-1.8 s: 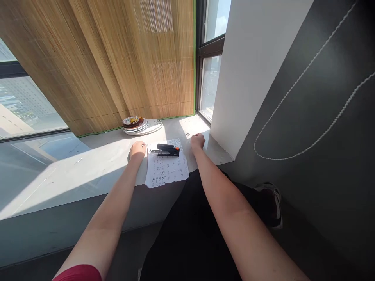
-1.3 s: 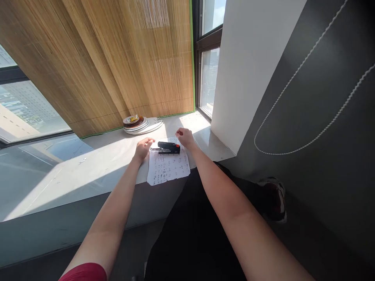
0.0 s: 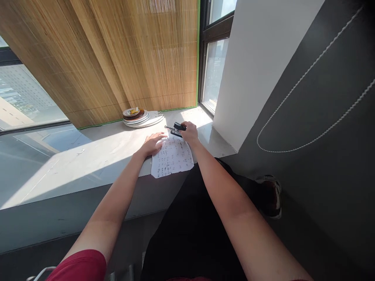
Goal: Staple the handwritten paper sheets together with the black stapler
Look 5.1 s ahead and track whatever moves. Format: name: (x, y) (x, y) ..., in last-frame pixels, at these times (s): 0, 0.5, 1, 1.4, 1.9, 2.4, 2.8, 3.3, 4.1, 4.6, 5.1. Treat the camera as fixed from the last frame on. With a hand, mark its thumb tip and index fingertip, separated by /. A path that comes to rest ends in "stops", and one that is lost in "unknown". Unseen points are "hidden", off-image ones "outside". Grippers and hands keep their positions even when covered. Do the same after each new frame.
black stapler: (179, 130) (177, 132) (170, 138) stops
left hand: (162, 144)/(166, 140) (163, 141)/(165, 139) (160, 134)/(159, 133) (163, 139)/(162, 138) (164, 142)/(164, 139) (163, 143)/(162, 135) (162, 143)/(162, 136) (161, 143)/(161, 136) (163, 143)/(161, 136) (165, 142)/(161, 136) (161, 141)/(160, 135)
right hand: (180, 131)/(178, 126) (179, 134)/(176, 130) (175, 139)/(170, 135) (174, 138)/(170, 136) (174, 139)/(170, 136) (174, 139)/(170, 136) (174, 139)/(170, 136) (177, 138)/(172, 134) (173, 138)/(169, 134) (172, 139)/(167, 136) (175, 137)/(170, 133)

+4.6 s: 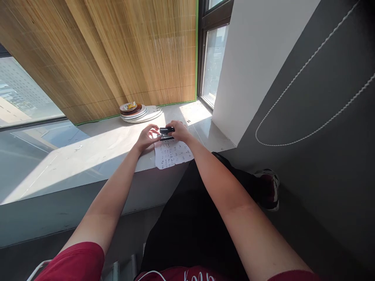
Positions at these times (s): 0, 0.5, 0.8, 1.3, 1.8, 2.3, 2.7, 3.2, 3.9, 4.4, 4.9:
black stapler: (167, 133) (169, 131) (169, 131) (168, 133) (166, 133) (188, 125) (183, 128) (181, 130) (180, 130) (179, 131) (185, 126)
handwritten paper sheets: (173, 152) (173, 152) (173, 152) (173, 152) (173, 152) (161, 151) (160, 156) (159, 159) (163, 159) (165, 159) (166, 157)
left hand: (162, 137)/(159, 131) (159, 137)/(157, 130) (159, 136)/(157, 130) (162, 136)/(157, 131) (162, 135)/(158, 131) (158, 140)/(160, 141) (164, 143)/(171, 137) (167, 143)/(175, 138) stops
right hand: (170, 133)/(165, 131) (173, 132)/(167, 128) (171, 132)/(167, 129) (169, 134)/(165, 132) (168, 133)/(165, 132) (190, 124)/(185, 123) (185, 127)/(178, 124) (180, 129)/(172, 125) (180, 128)/(172, 127) (178, 131)/(172, 129) (188, 131)/(183, 124)

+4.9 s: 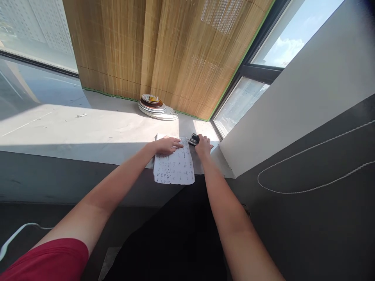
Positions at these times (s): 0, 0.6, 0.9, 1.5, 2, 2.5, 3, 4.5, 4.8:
black stapler: (195, 140) (177, 140) (190, 143) (177, 143) stops
handwritten paper sheets: (174, 162) (170, 161) (170, 161) (187, 161) (177, 163) (154, 164) (168, 162) (165, 160) (164, 160)
left hand: (174, 150)/(183, 147) (158, 129)/(162, 132) (158, 132)/(160, 134) (157, 127)/(161, 129) (156, 125)/(160, 127) (136, 120)/(142, 121) (164, 136)/(167, 137) stops
right hand: (199, 146)/(196, 138) (175, 142)/(178, 140) (184, 148)/(186, 143) (202, 139)/(200, 136) (180, 136)/(182, 132) (157, 132)/(161, 124) (176, 136)/(177, 130) (175, 140)/(178, 134) (173, 137)/(175, 131)

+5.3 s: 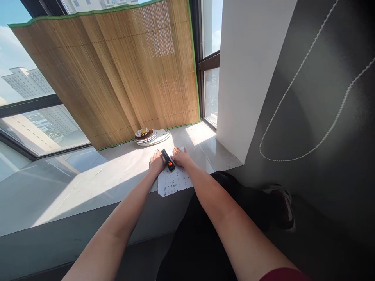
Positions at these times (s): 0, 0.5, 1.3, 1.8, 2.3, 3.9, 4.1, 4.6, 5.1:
black stapler: (168, 160) (168, 160) (168, 160) (168, 160) (168, 160) (170, 156) (172, 152) (177, 154) (177, 154)
right hand: (171, 155)/(172, 149) (175, 154)/(177, 149) (176, 155)/(175, 151) (174, 154)/(176, 148) (175, 152)/(177, 146) (169, 160)/(172, 157) (176, 154)/(174, 153) (181, 141)/(180, 144) (185, 143)/(184, 149)

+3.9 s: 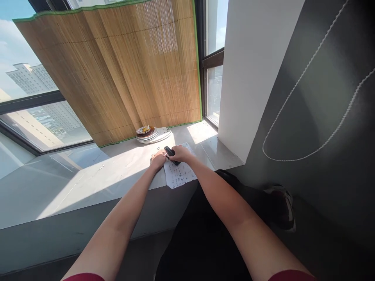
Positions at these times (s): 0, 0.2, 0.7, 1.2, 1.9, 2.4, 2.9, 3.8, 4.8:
black stapler: (171, 155) (173, 151) (178, 152) (178, 152) (177, 152) (176, 152) (165, 145) (161, 149) (175, 149)
right hand: (170, 158)/(173, 156) (177, 153)/(175, 151) (182, 139)/(181, 142) (186, 142)/(185, 148) (186, 144)/(186, 149) (176, 157)/(176, 152) (170, 145)/(165, 146) (162, 149)/(160, 151) (178, 152)/(176, 147)

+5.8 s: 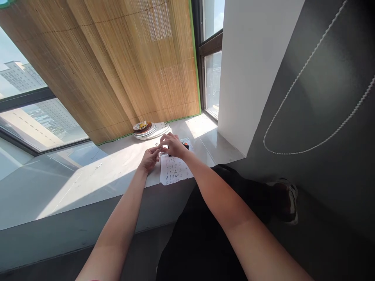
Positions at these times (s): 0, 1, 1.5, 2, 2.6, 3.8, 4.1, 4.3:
black stapler: (178, 148) (178, 148) (178, 148) (178, 148) (171, 148) (168, 150) stops
left hand: (162, 148)/(162, 148) (149, 147)/(151, 150) (153, 146)/(154, 145) (152, 155)/(155, 155) (155, 150)/(155, 154) (162, 155)/(163, 154) stops
right hand: (161, 149)/(159, 151) (196, 141)/(194, 140) (193, 139)/(193, 131) (175, 136)/(174, 137) (172, 150)/(170, 149) (170, 151)/(168, 151) stops

